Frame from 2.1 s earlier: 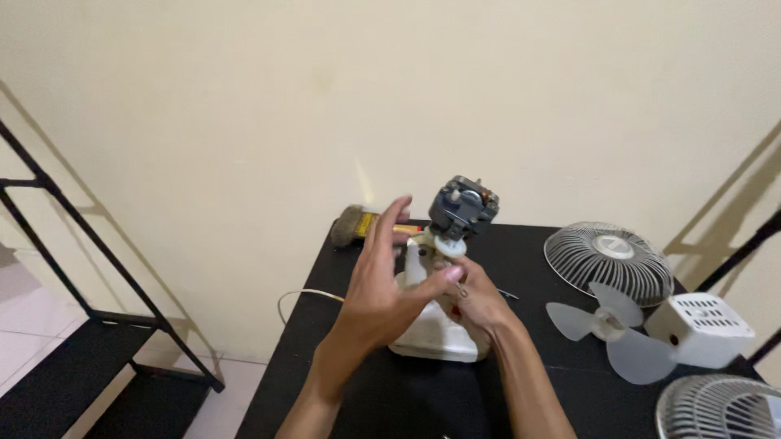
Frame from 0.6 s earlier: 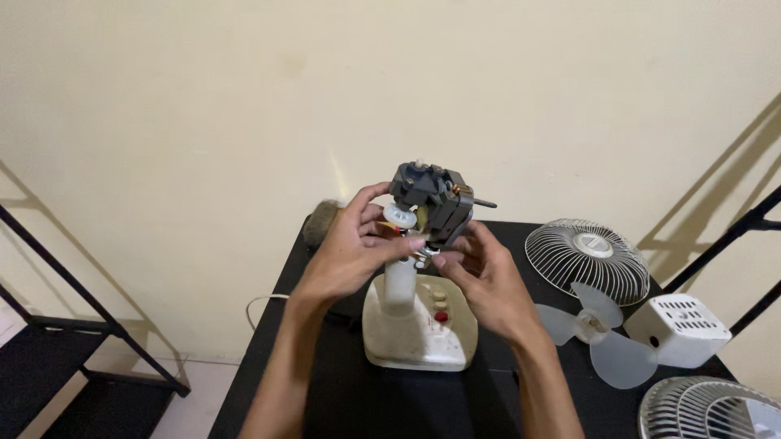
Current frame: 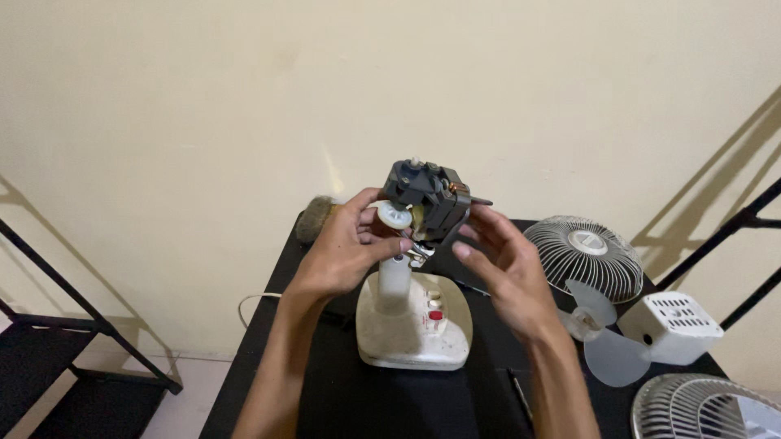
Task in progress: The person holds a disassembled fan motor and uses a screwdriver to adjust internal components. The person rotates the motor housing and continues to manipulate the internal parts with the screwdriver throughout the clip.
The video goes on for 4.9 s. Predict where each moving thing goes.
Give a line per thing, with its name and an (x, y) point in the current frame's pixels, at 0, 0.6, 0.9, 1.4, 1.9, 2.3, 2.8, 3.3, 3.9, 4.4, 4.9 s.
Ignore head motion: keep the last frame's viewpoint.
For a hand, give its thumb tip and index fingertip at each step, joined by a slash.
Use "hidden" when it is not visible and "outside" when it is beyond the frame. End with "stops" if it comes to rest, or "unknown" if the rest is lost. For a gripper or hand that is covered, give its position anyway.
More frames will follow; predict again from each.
left hand: (410, 242)/(403, 200) (410, 244)/(402, 197) (407, 239)/(390, 192) (411, 241)/(398, 193) (413, 238)/(398, 192) (409, 235)/(398, 195) (407, 237)/(397, 189) (405, 239)/(392, 190) stops
right hand: (458, 254)/(470, 210) (448, 235)/(463, 188) (440, 233)/(468, 196) (448, 232)/(463, 186) (439, 233)/(462, 179) (434, 232)/(462, 183) (432, 236)/(462, 187) (485, 213)/(489, 183) (458, 223)/(465, 194) (447, 224)/(464, 190) (449, 229)/(464, 192)

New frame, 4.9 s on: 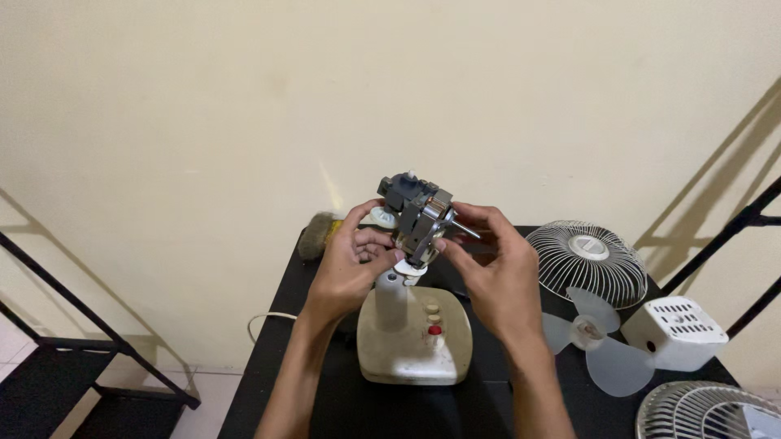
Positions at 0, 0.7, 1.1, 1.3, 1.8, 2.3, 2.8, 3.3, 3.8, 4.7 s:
small silver screw: hidden hidden hidden hidden outside hidden hidden hidden hidden (422, 272)
right hand: (440, 245)/(454, 207) (426, 245)/(456, 205) (427, 247)/(455, 205) (431, 250)/(457, 208) (477, 361)/(481, 352) outside (429, 342)/(414, 339) (441, 262)/(434, 250) (441, 267)/(443, 253) (431, 279)/(432, 267)

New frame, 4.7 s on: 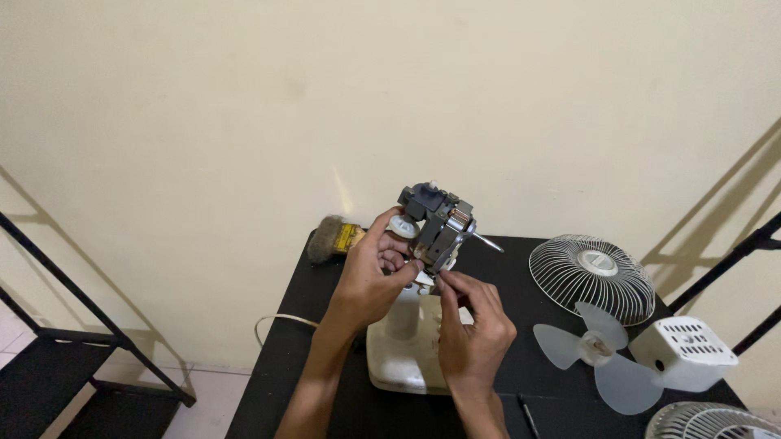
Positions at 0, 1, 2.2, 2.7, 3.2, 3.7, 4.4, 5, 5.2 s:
left hand: (419, 266)/(403, 207) (413, 251)/(407, 212) (415, 240)/(400, 215) (398, 225)/(407, 216) (400, 229)/(412, 233) (412, 266)/(410, 248) (418, 266)/(412, 242) stops
right hand: (445, 283)/(446, 272) (480, 277)/(479, 264) (454, 248)/(482, 228) (459, 246)/(483, 232) (452, 252)/(495, 225) (443, 247)/(482, 264) (438, 239)/(479, 264) (446, 246)/(478, 212) (443, 246)/(475, 211)

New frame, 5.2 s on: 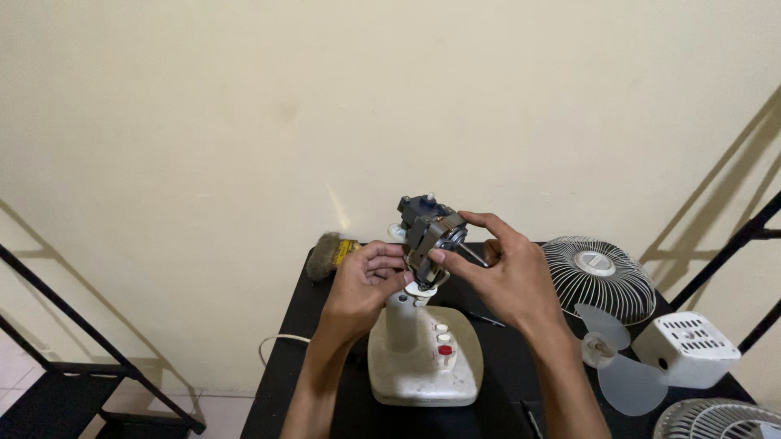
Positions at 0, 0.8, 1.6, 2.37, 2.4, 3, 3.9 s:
right hand: (435, 257)/(464, 220) (513, 285)/(491, 293) (466, 303)/(461, 316) (467, 268)/(466, 264) (467, 268)/(465, 264) (475, 258)/(464, 251) (463, 279)/(460, 283)

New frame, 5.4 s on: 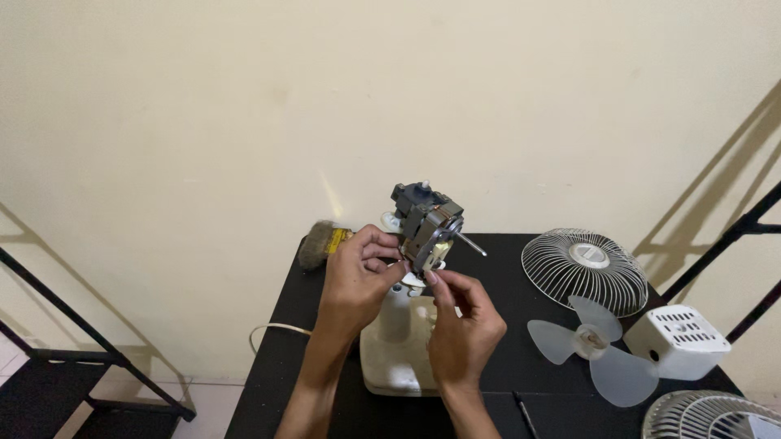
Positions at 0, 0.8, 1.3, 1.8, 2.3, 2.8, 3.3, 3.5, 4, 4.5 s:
left hand: (406, 263)/(397, 248) (409, 264)/(399, 249) (411, 264)/(399, 248) (413, 265)/(401, 247) (410, 265)/(400, 248) (409, 265)/(399, 247) (408, 270)/(399, 253) (406, 270)/(398, 254) (417, 263)/(391, 240) (428, 259)/(401, 238)

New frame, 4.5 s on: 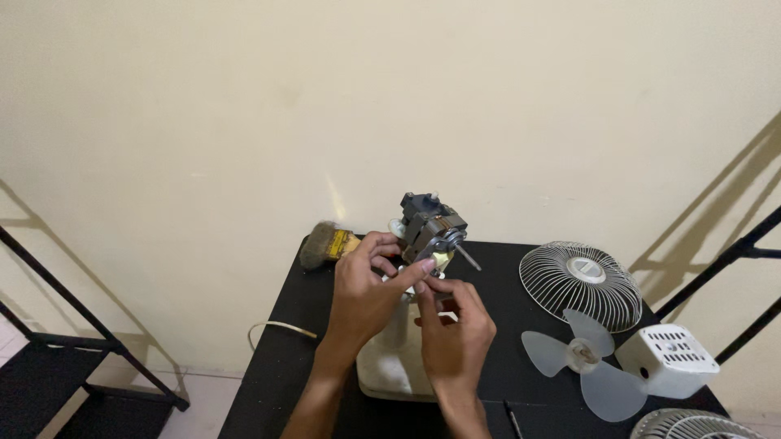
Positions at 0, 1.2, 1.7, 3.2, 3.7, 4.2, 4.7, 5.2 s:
left hand: (429, 264)/(403, 242) (429, 264)/(387, 210) (397, 243)/(398, 229) (385, 229)/(398, 216) (401, 236)/(399, 222) (400, 236)/(405, 225) (396, 237)/(404, 231) (422, 266)/(391, 213)

